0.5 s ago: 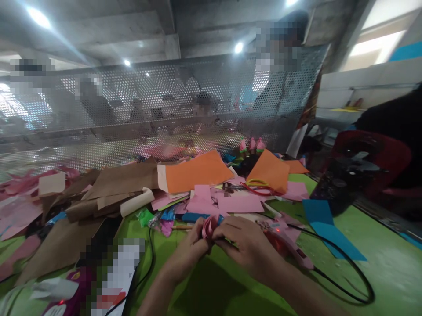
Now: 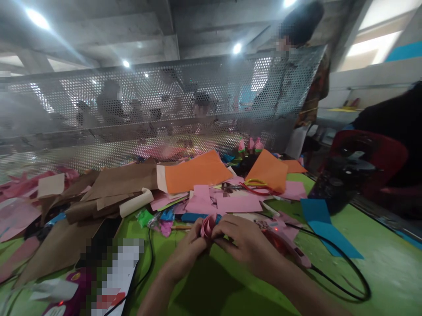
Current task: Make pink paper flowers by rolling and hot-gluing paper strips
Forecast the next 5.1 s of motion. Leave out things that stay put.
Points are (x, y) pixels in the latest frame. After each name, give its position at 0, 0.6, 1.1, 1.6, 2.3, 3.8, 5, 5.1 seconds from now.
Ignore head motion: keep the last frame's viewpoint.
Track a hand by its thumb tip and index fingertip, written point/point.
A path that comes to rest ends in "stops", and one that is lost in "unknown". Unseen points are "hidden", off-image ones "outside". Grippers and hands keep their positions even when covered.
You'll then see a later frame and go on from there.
pink hot glue gun: (281, 237) (279, 235) (284, 230) (271, 244) (257, 248) (256, 251) stops
right hand: (216, 237)/(214, 240) (284, 243)/(285, 234) (292, 245)/(283, 226) (272, 262)/(262, 255) (253, 261)/(260, 274) (253, 262)/(261, 278) (251, 263)/(254, 273) (251, 263)/(253, 272)

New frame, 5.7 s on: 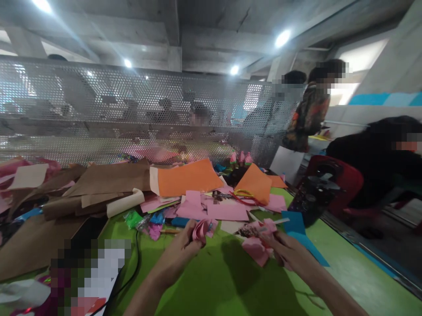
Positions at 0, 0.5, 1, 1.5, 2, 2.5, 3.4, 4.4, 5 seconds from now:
rolled pink paper flower: (201, 230) (202, 233) (204, 234) (204, 234) (205, 235) (207, 238) (207, 234) stops
left hand: (203, 240)/(205, 236) (204, 244)/(207, 236) (203, 246)/(201, 242) (206, 247)/(203, 241) (208, 248)/(206, 243) (205, 252)/(209, 240) (208, 249)/(208, 241) (205, 243)/(205, 241) (206, 243)/(211, 240)
right hand: (261, 233)/(269, 249) (234, 246)/(227, 248) (209, 245)/(204, 247) (210, 245)/(208, 250) (212, 256)/(209, 254) (207, 253)/(209, 256) (213, 248)/(212, 249) stops

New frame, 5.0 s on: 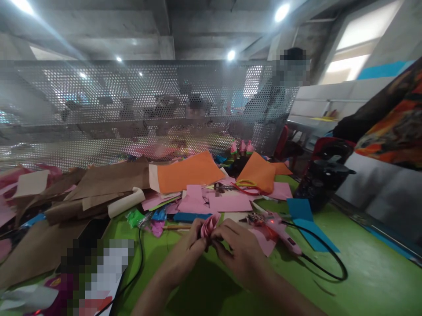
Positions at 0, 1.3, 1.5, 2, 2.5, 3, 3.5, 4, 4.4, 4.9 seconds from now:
pink hot glue gun: (275, 226) (275, 226) (275, 226) (275, 226) (275, 226) (274, 224) (274, 225) (265, 223) (260, 224) (249, 223)
left hand: (208, 238)/(213, 234) (205, 234)/(214, 225) (209, 235)/(213, 225) (203, 233)/(209, 222) (202, 230)/(207, 225) (206, 231)/(210, 226) (204, 230)/(210, 224) (203, 229)/(209, 224) (202, 228)/(208, 223) (202, 227)/(209, 219)
right hand: (217, 239)/(212, 242) (217, 245)/(205, 238) (217, 246)/(206, 240) (221, 250)/(204, 237) (225, 236)/(217, 228) (273, 227)/(275, 215) (285, 233)/(279, 218) (274, 238)/(259, 217) (262, 237)/(254, 234) (246, 236)/(251, 244)

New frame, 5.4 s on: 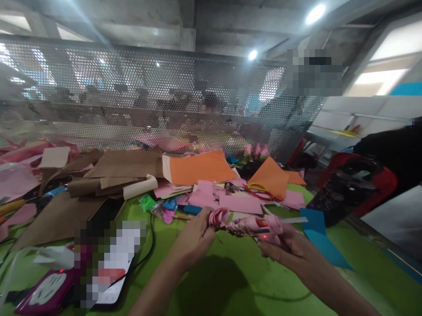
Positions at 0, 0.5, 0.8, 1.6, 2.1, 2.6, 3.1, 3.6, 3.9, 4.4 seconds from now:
pink hot glue gun: (260, 227) (258, 229) (259, 230) (262, 229) (258, 231) (259, 231) (258, 232) (289, 224) (282, 234) (289, 237)
right hand: (259, 240)/(264, 248) (258, 240)/(268, 249) (258, 241)/(268, 251) (260, 240)/(268, 249) (258, 242)/(273, 253) (259, 241)/(274, 254) (258, 242)/(273, 254) (283, 228)/(284, 241) (284, 233)/(285, 232) (227, 232)/(218, 229)

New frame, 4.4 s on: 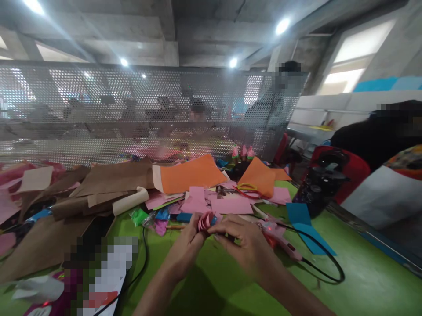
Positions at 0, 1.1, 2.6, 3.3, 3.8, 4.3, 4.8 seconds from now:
right hand: (217, 235)/(207, 234) (212, 233)/(208, 234) (213, 241)/(209, 241) (216, 243)/(211, 234) (216, 238)/(212, 233) (218, 233)/(216, 237) (221, 231)/(217, 228)

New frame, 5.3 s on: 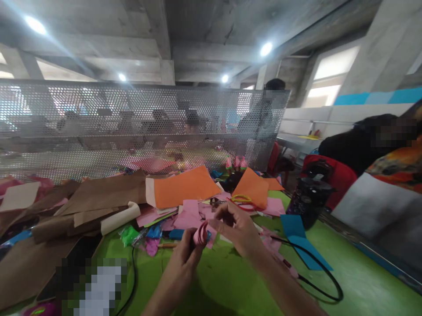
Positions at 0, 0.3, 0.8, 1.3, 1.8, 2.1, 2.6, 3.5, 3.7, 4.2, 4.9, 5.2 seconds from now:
rolled pink paper flower: (202, 233) (203, 240) (203, 243) (205, 241) (204, 242) (204, 243) (203, 244) stops
left hand: (204, 240)/(205, 235) (206, 243)/(208, 238) (206, 243)/(209, 239) (205, 242)/(208, 241) (202, 243)/(207, 239) (204, 246)/(208, 242) (201, 249)/(206, 245) (200, 250)/(206, 249) (200, 251)/(207, 248) (197, 248)/(205, 244) (202, 250)/(206, 247) (200, 252)/(206, 246)
right hand: (211, 218)/(214, 216) (205, 230)/(203, 229) (207, 234)/(203, 230) (207, 231)/(204, 230) (206, 231)/(205, 233) (206, 232)/(205, 235) (205, 233)/(204, 237) (203, 235)/(202, 239) stops

